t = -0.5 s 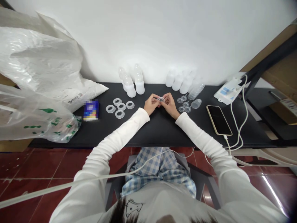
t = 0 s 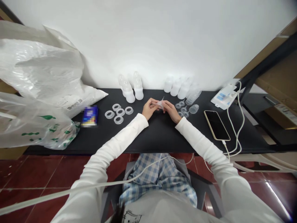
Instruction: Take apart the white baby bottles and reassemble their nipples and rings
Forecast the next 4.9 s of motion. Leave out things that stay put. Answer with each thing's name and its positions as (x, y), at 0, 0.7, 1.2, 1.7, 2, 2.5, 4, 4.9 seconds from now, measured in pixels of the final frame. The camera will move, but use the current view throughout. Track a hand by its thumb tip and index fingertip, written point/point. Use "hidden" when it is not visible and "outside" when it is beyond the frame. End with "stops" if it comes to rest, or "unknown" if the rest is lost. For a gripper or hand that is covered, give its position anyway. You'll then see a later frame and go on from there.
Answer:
bottle ring with nipple: (161, 104) (177, 93) (167, 102) (163, 108) (161, 110) (163, 109) (164, 104) (167, 111)
white baby bottle: (168, 85) (168, 86) (157, 105) (153, 109) (149, 114) (152, 113) (156, 106) (156, 116)
clear bottle cap: hidden hidden hidden hidden hidden hidden (200, 94) (171, 110)
left hand: (161, 105)/(157, 103) (172, 86)/(166, 81) (159, 109)/(159, 99) (158, 107)/(158, 105) (156, 104)/(158, 116) (160, 107)/(160, 111) (162, 109)/(158, 99) (163, 110)/(164, 115)
right hand: (162, 103)/(160, 104) (175, 94)/(180, 92) (167, 107)/(167, 98) (165, 110)/(161, 107) (164, 112)/(158, 112) (163, 112)/(161, 105) (193, 89)/(199, 86) (170, 108)/(165, 106)

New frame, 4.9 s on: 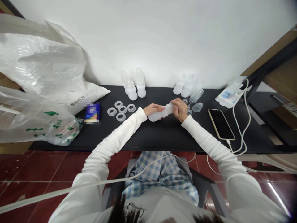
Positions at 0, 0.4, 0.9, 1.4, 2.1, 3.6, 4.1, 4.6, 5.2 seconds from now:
bottle ring with nipple: (170, 108) (170, 103) (169, 102) (156, 89) (151, 82) (148, 79) stops
white baby bottle: (159, 114) (163, 106) (162, 105) (156, 95) (152, 89) (149, 87) stops
clear bottle cap: (174, 108) (174, 101) (173, 100) (156, 84) (151, 77) (147, 73) stops
translucent screw ring: (131, 108) (131, 108) (131, 108) (131, 108) (131, 108) (161, 102) stops
clear silicone nipple: hidden hidden hidden hidden hidden (169, 100) (164, 101) (163, 103) (163, 104)
left hand: (166, 107)/(167, 112) (169, 111)/(165, 100) (166, 110)/(164, 100) (159, 95)/(152, 91) (160, 99)/(158, 91) (161, 105)/(158, 101) (161, 98)/(159, 99) (163, 102)/(160, 101) (163, 102)/(159, 103)
right hand: (173, 106)/(168, 104) (172, 94)/(172, 101) (171, 97)/(171, 98) (182, 109)/(182, 109) (181, 112)/(181, 112) (172, 98)/(171, 97) (165, 100)/(166, 100) (163, 102)/(161, 101) (162, 102)/(162, 103)

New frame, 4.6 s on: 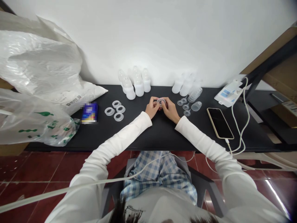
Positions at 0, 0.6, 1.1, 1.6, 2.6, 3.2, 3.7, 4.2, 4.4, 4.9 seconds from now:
translucent screw ring: (161, 102) (161, 103) (161, 103) (161, 104) (160, 103) (161, 103) (187, 91) (192, 88) (174, 95) (166, 103)
clear silicone nipple: (161, 102) (161, 103) (161, 104) (161, 104) (160, 103) (163, 99) (189, 90) (194, 87) (178, 94) (170, 102)
white baby bottle: (177, 85) (177, 85) (177, 85) (177, 85) (177, 85) (177, 85) (177, 85) (172, 88) (161, 100) (154, 108)
left hand: (162, 102)/(159, 101) (162, 102)/(158, 102) (162, 102)/(158, 102) (161, 102)/(157, 103) (160, 104)/(157, 102) (162, 102)/(158, 100) (171, 93)/(167, 84) (174, 94)/(170, 86) (163, 104)/(161, 93) (158, 102)/(160, 106)
right hand: (161, 101)/(160, 100) (161, 101)/(161, 103) (161, 101)/(160, 102) (160, 103)/(159, 102) (159, 103)/(158, 101) (164, 101)/(163, 96) (183, 89)/(185, 90) (188, 88)/(190, 84) (176, 96)/(175, 91) (169, 104)/(167, 103)

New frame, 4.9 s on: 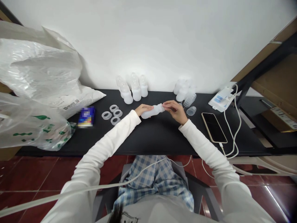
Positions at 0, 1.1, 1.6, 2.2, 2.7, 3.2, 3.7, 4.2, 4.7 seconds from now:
translucent screw ring: (162, 108) (160, 115) (166, 108) (159, 108) (160, 107) (159, 111) (158, 114) (161, 110) (160, 113)
clear silicone nipple: (166, 107) (164, 115) (169, 107) (164, 106) (164, 108) (164, 108) hidden hidden hidden
white baby bottle: (150, 112) (147, 118) (157, 110) (150, 110) (150, 109) (147, 116) (147, 117) (151, 111) (153, 113)
clear bottle cap: (191, 111) (191, 111) (191, 111) (192, 111) (173, 108) (165, 108) (163, 113) stops
left hand: (155, 106)/(156, 111) (154, 108)/(156, 124) (163, 114)/(160, 104) (156, 113)/(153, 102) (156, 113)/(155, 102) (153, 105)/(157, 115) (156, 105)/(157, 119) (158, 111)/(156, 107) (159, 118)/(157, 107)
right hand: (165, 109)/(163, 108) (161, 119)/(159, 116) (164, 106)/(167, 106) (187, 107)/(189, 105) (173, 111)/(176, 105) (164, 113)/(163, 107) (160, 110)/(160, 111) (162, 102)/(162, 108) (164, 105)/(162, 111)

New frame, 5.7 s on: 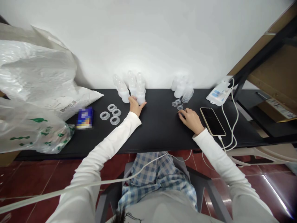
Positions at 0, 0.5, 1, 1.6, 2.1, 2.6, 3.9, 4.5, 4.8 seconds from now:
translucent screw ring: (115, 120) (115, 120) (133, 119) (153, 101) (158, 104) stops
clear silicone nipple: (181, 113) (182, 113) (171, 114) (162, 100) (160, 103) (158, 106) stops
left hand: (145, 102)/(137, 98) (143, 100)/(140, 99) (135, 123)/(129, 119) (151, 95)/(150, 101) (159, 104)/(154, 104) (158, 104)/(153, 105) (158, 108)/(154, 104) stops
right hand: (179, 114)/(179, 113) (179, 113)/(180, 111) (172, 113)/(168, 112) (163, 99)/(162, 97) (158, 104)/(161, 102) (157, 104)/(158, 104) (156, 107)/(159, 105) stops

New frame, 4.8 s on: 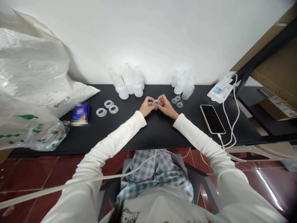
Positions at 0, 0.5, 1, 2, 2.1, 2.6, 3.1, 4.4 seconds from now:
translucent screw ring: (156, 102) (157, 101) (156, 99) (161, 101) (167, 98) (197, 90) (164, 103) (164, 104)
clear silicone nipple: (156, 103) (157, 101) (156, 99) (162, 99) (168, 95) (199, 89) (168, 103) (169, 104)
white baby bottle: (179, 87) (179, 87) (179, 87) (179, 87) (179, 87) (177, 86) (153, 107) (155, 106)
left hand: (158, 105)/(153, 101) (159, 101)/(154, 100) (157, 99)/(154, 98) (162, 102)/(158, 96) (165, 98)/(162, 92) (178, 90)/(174, 84) (156, 112)/(156, 102) (159, 111)/(159, 101)
right hand: (154, 104)/(159, 101) (157, 100)/(159, 100) (155, 99)/(158, 98) (162, 100)/(163, 100) (169, 96)/(170, 96) (194, 86)/(194, 83) (166, 105)/(167, 102) (162, 110)/(163, 101)

